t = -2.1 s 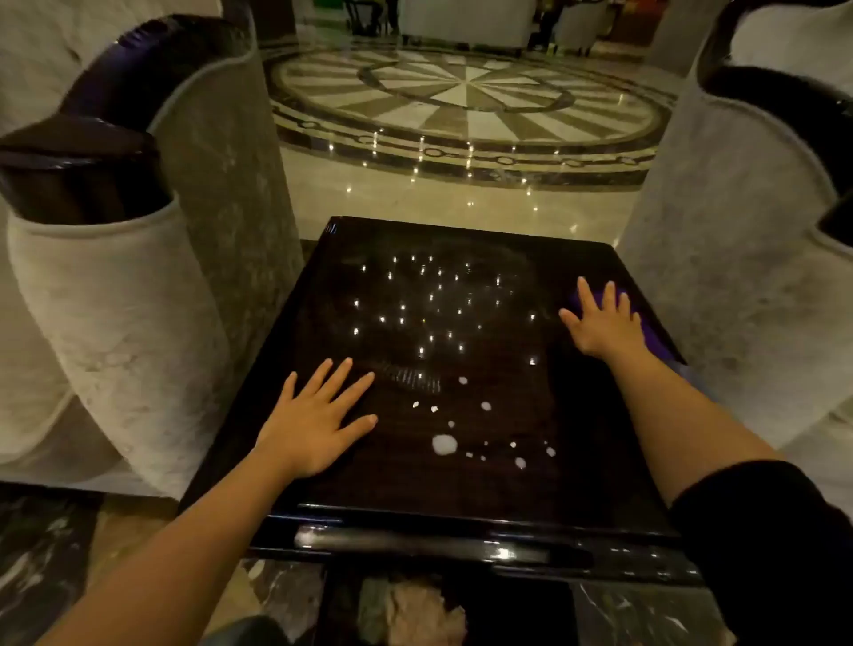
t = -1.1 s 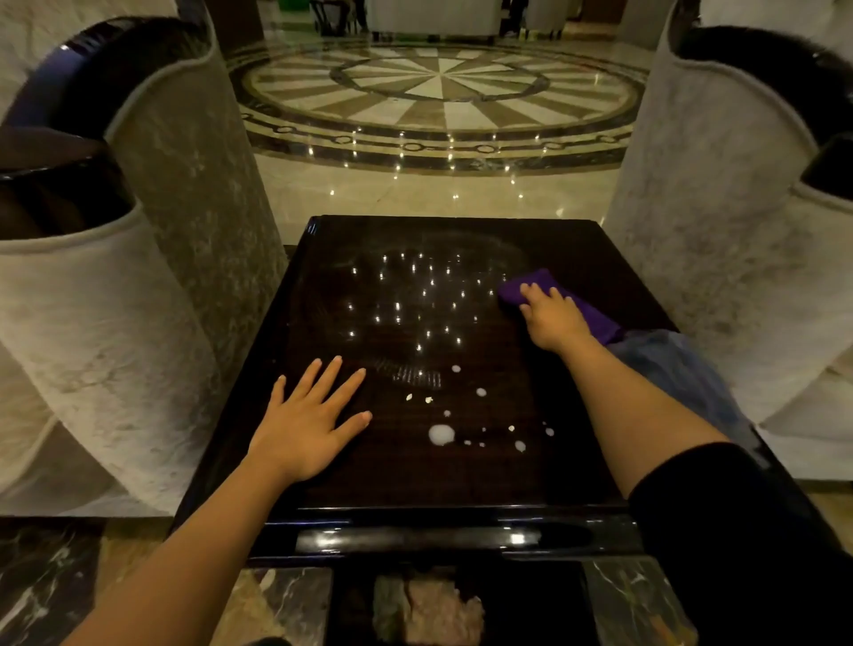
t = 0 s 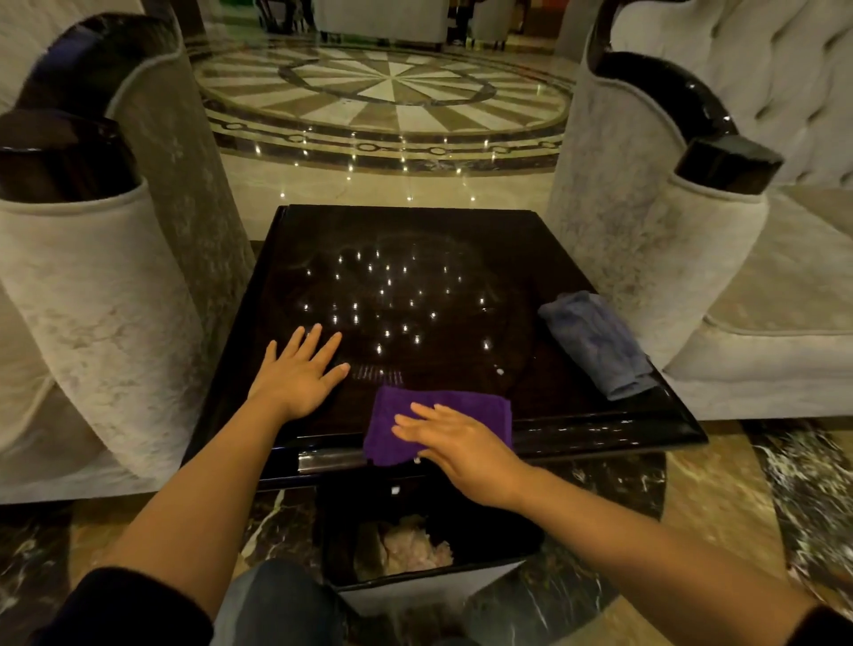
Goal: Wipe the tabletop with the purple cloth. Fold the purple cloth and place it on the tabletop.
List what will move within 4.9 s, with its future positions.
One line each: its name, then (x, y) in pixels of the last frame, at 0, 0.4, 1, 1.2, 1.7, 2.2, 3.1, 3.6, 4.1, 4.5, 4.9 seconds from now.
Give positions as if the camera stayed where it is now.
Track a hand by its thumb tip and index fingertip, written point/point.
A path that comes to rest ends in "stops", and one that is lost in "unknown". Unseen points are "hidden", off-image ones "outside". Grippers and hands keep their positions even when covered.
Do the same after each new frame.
purple cloth: (437, 424) (431, 440) (524, 337) (522, 344) (482, 384) (400, 487) (419, 435) (454, 437) (455, 463) (462, 464) (466, 308)
left hand: (344, 364)/(334, 329) (344, 363)/(335, 328) (345, 363)/(336, 327) (345, 363)/(335, 327) (345, 363)/(335, 329) (345, 363)/(336, 329) (428, 364)/(442, 359) (406, 369)/(418, 366) (401, 421)/(404, 422) (394, 415)/(401, 412) (387, 248)/(406, 232)
right hand: (415, 448)/(390, 419) (441, 447)/(416, 418) (516, 321)/(515, 297) (501, 342)/(503, 315) (463, 379)/(453, 355) (388, 491)/(371, 466) (434, 450)/(430, 355) (480, 425)/(491, 398) (484, 428)/(484, 425) (484, 434)/(485, 419) (508, 266)/(524, 251)

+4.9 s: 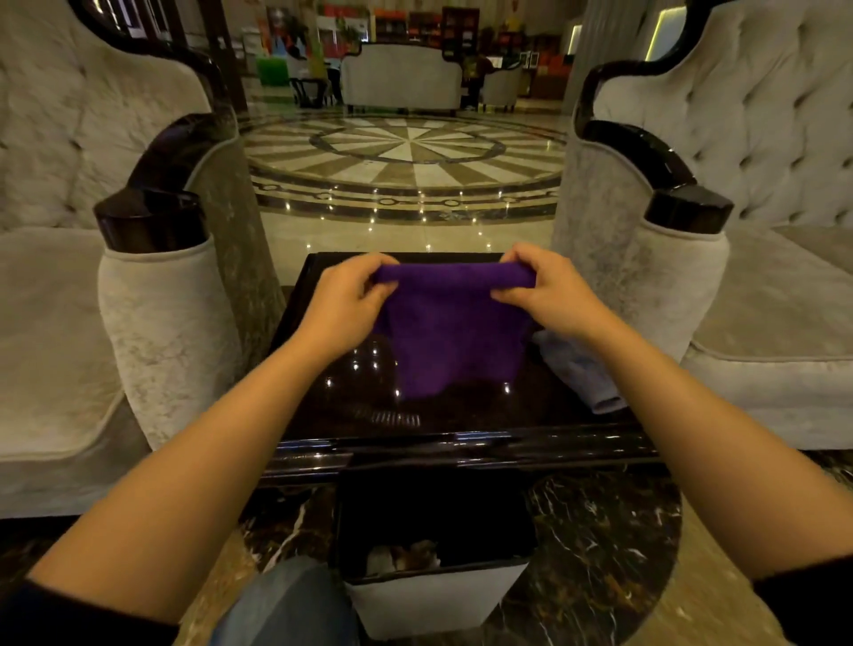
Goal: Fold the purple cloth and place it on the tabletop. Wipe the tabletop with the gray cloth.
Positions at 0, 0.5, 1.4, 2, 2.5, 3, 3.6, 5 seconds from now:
purple cloth: (453, 324) (449, 393) (447, 369) (520, 305) (525, 298) (533, 293) stops
gray cloth: (581, 372) (581, 372) (581, 372) (581, 372) (581, 372) (581, 372) (573, 365) (397, 396)
left hand: (392, 280)/(407, 268) (402, 372)/(409, 360) (374, 363)/(371, 338) (375, 357)/(371, 334) (375, 357)/(370, 331) (375, 356)/(371, 331) (375, 355)/(371, 334) (355, 394)/(354, 358)
right hand: (488, 293)/(496, 280) (485, 387)/(473, 352) (436, 369)/(438, 371) (515, 285)/(520, 282) (515, 306)/(524, 289) (522, 287)/(533, 274) (547, 363)/(562, 334) (412, 402)/(390, 392)

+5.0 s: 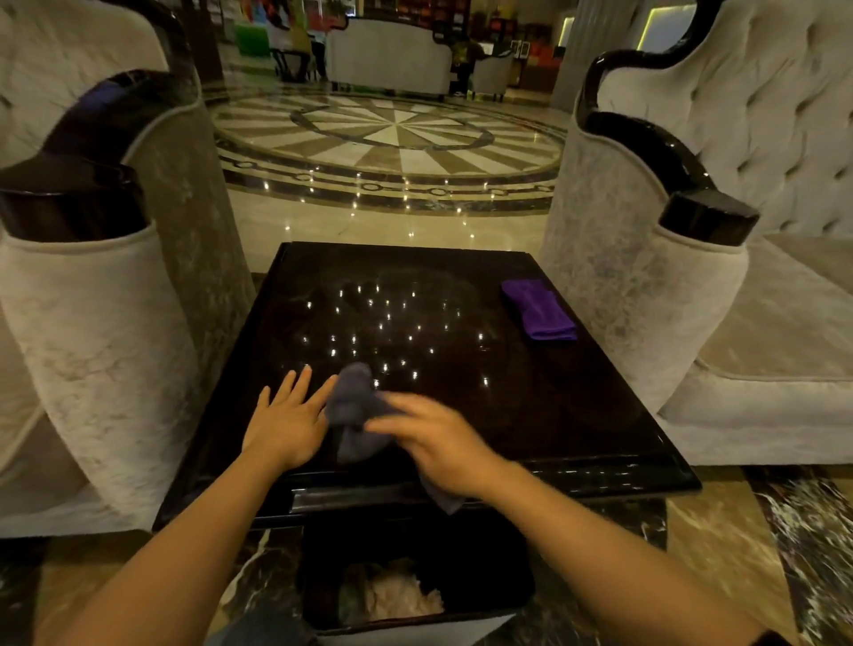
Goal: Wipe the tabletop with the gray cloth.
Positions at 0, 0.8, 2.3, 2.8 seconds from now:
gray cloth: (380, 429) (453, 337) (590, 359) (574, 374)
right hand: (398, 432)/(371, 420) (434, 335)/(433, 315) (568, 340)/(569, 319) (534, 378)/(550, 351)

